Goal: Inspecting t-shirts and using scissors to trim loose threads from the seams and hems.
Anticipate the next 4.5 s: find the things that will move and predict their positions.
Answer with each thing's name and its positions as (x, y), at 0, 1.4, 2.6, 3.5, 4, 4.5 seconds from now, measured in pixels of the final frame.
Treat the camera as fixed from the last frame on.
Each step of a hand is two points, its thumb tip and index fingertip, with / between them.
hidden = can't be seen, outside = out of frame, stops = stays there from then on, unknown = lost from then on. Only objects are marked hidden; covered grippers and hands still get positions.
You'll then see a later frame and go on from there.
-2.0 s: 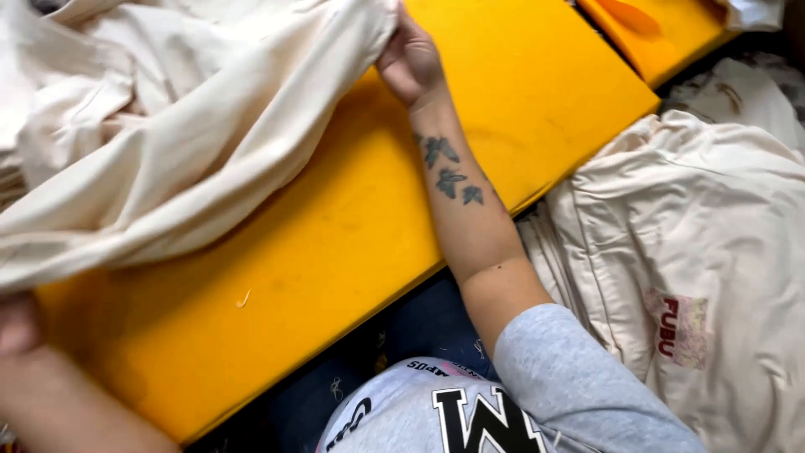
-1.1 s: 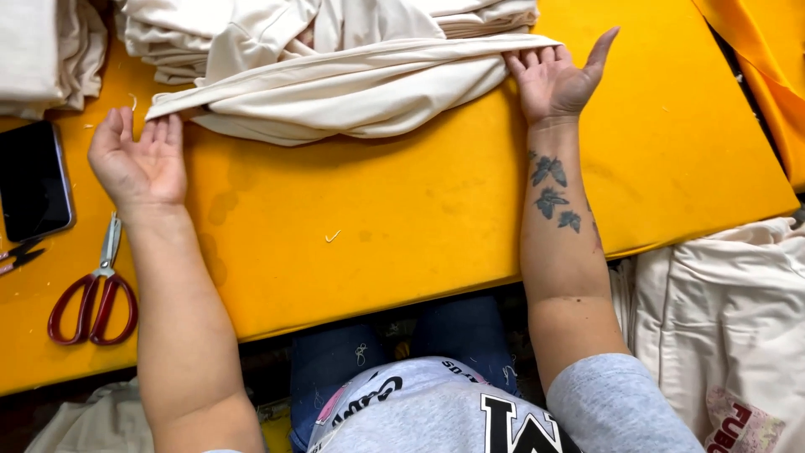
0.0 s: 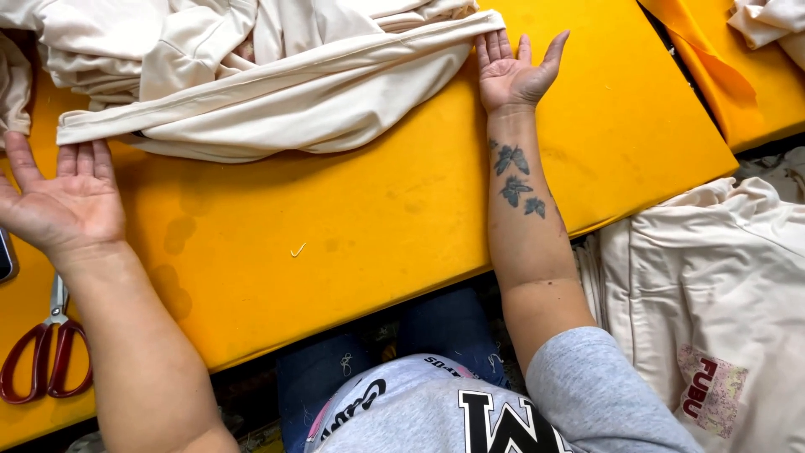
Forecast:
cream t-shirt: (289, 88) (321, 116) (296, 140) (317, 231) (314, 207) (319, 202)
left hand: outside/(12, 128) (92, 181)/(113, 176) (56, 227)/(89, 202) (334, 166)/(303, 130) (282, 122)/(284, 116) (217, 108)/(204, 84)
right hand: (565, 34)/(524, 37) (502, 35)/(499, 47) (313, 187)/(335, 177) (304, 118)/(298, 93) (350, 72)/(328, 75) (377, 82)/(380, 64)

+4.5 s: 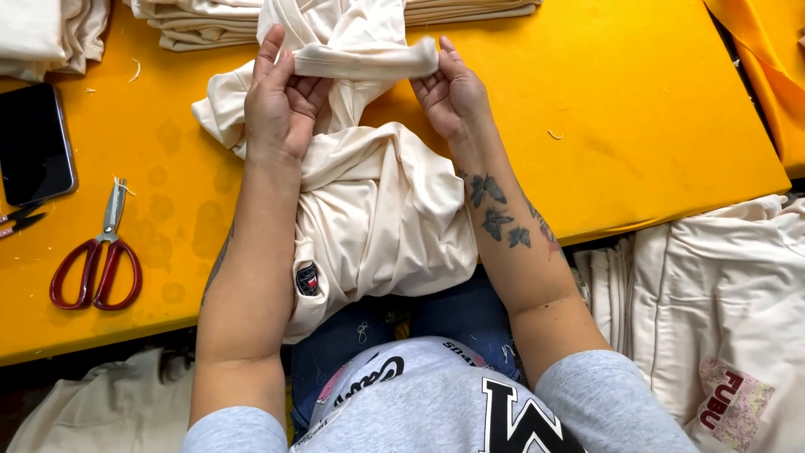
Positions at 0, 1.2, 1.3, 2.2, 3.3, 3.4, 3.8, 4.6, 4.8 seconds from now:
cream t-shirt: (365, 164) (326, 176) (324, 178) (333, 171) stops
red-handled scissors: (104, 249) (104, 249) (104, 249) (260, 107) (267, 93) (269, 94) (269, 96) (252, 90) (172, 104)
left hand: (289, 55)/(278, 30) (288, 141)/(283, 123) (222, 171)/(220, 147) (256, 118)/(232, 85) (249, 116)/(240, 70) (246, 118)/(245, 80) (238, 116)/(242, 71) (238, 116)/(231, 81) (165, 139)/(142, 108)
right hand: (439, 53)/(442, 37) (333, 80)/(329, 64) (331, 84)/(339, 59) (340, 79)/(336, 70) (332, 85)/(333, 62) (332, 84)/(335, 61) (333, 85)/(337, 60) (338, 86)/(343, 63) (381, 81)/(364, 64)

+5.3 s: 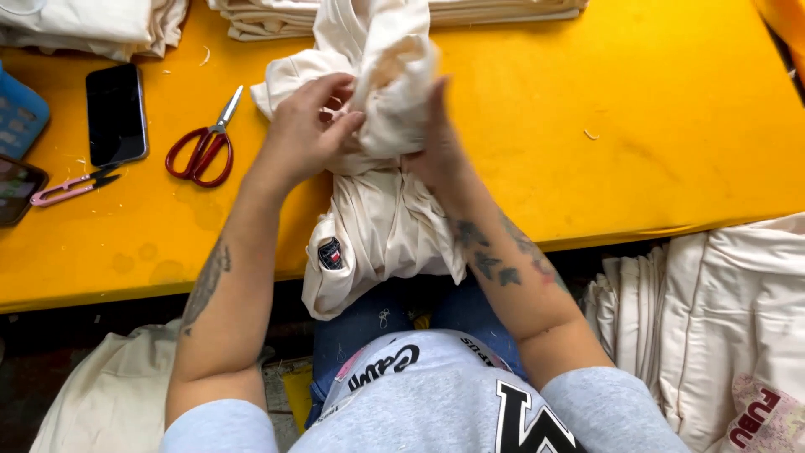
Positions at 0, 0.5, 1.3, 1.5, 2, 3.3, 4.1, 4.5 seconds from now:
cream t-shirt: (371, 157) (507, 152) (518, 151) (517, 157) (528, 163) (525, 165) (488, 148) (476, 153)
left hand: (362, 117)/(355, 83) (341, 110)/(342, 101) (424, 193)/(426, 167) (404, 154)/(406, 150) (375, 123)/(379, 99) (376, 137)/(372, 126) (300, 129)/(296, 121) (303, 134)/(297, 125)
right hand: (447, 79)/(371, 74) (482, 113)/(513, 98) (356, 121)/(365, 114) (295, 284)/(315, 253) (429, 160)/(431, 151) (474, 132)/(481, 102) (391, 100)/(400, 77) (386, 116)/(387, 112)

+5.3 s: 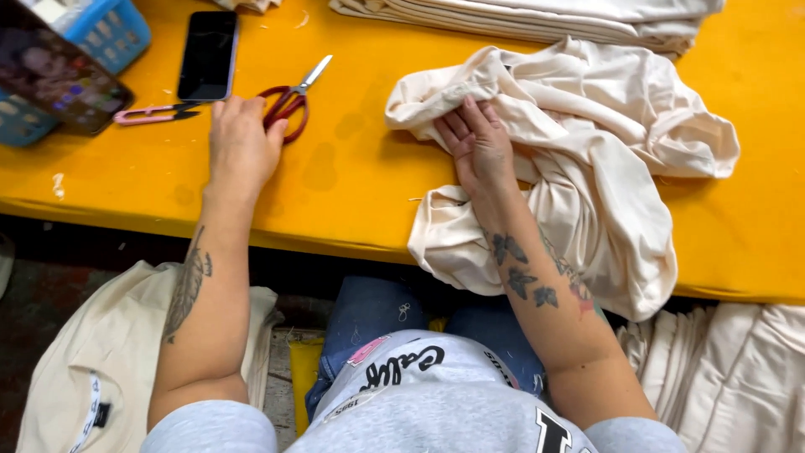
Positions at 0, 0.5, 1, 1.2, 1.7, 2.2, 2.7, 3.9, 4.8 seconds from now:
cream t-shirt: (560, 157) (571, 155) (578, 161) (578, 160) (574, 161) (571, 159) (575, 159) stops
red-handled scissors: (292, 99) (372, 112) (401, 96) (409, 97) (406, 99) (407, 102) (405, 106) (403, 114) (405, 113)
left hand: (284, 124)/(263, 104) (356, 144)/(356, 120) (376, 105)/(387, 72) (382, 110)/(395, 73) (377, 123)/(391, 83) (376, 122)/(393, 79) (375, 130)/(390, 87) (370, 143)/(386, 106) (372, 142)/(389, 108)
right hand: (464, 96)/(469, 94) (469, 96)/(474, 92) (464, 97)/(469, 88) (462, 97)/(470, 87) (465, 98)/(483, 83) (467, 97)/(482, 83) (464, 97)/(480, 84) (462, 99)/(481, 83) (477, 97)/(490, 83)

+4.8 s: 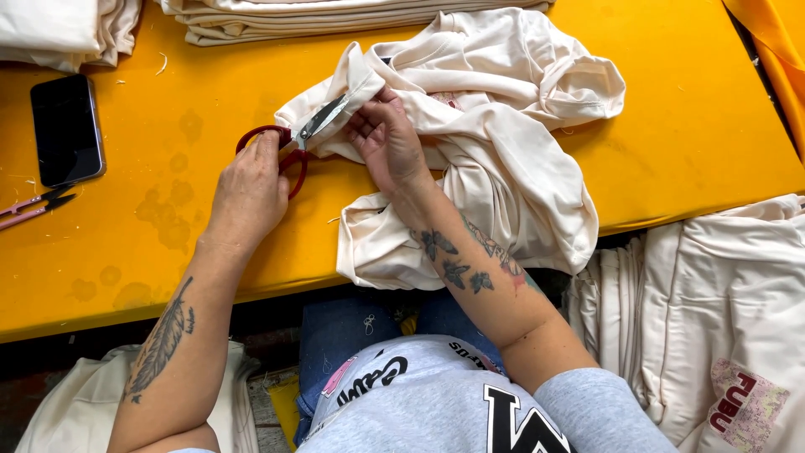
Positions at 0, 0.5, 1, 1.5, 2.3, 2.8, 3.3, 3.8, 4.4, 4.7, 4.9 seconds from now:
red-handled scissors: (294, 138) (297, 137) (296, 140) (288, 137) (299, 135) (302, 138) (301, 137) (267, 134) (315, 120) (175, 101) (187, 152)
left hand: (272, 176)/(277, 137) (275, 172)/(281, 134) (272, 177)/(281, 141) (269, 178)/(271, 136) (278, 177)/(281, 137) (280, 178)/(286, 142) (279, 175)/(286, 144) (255, 177)/(256, 133) (312, 138)/(306, 118) (206, 109)/(187, 102) (192, 165)/(173, 152)
right hand: (360, 103)/(370, 85) (367, 92)/(372, 84) (362, 98)/(367, 85) (368, 96)/(370, 79) (364, 100)/(368, 86) (366, 98)/(370, 85) (364, 100)/(368, 85) (363, 102)/(402, 70) (355, 110)/(392, 71) (366, 101)/(388, 74) (399, 81)/(382, 74)

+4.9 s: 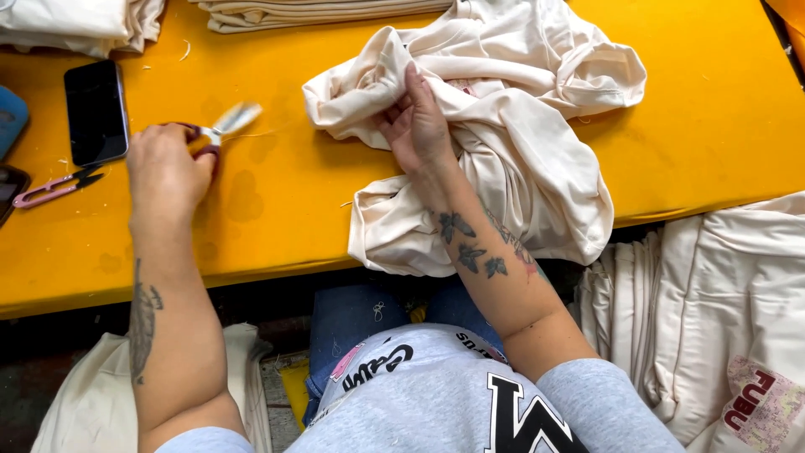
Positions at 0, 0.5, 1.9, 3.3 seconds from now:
cream t-shirt: (491, 123) (464, 137) (445, 164) (423, 166)
red-handled scissors: (208, 136) (212, 160) stops
left hand: (212, 149)/(195, 136) (278, 105)/(286, 95) (428, 91)/(422, 59) (323, 129)/(335, 142)
right hand: (413, 67)/(396, 61) (385, 218)/(408, 219) (478, 23)/(461, 15) (490, 115)/(469, 106)

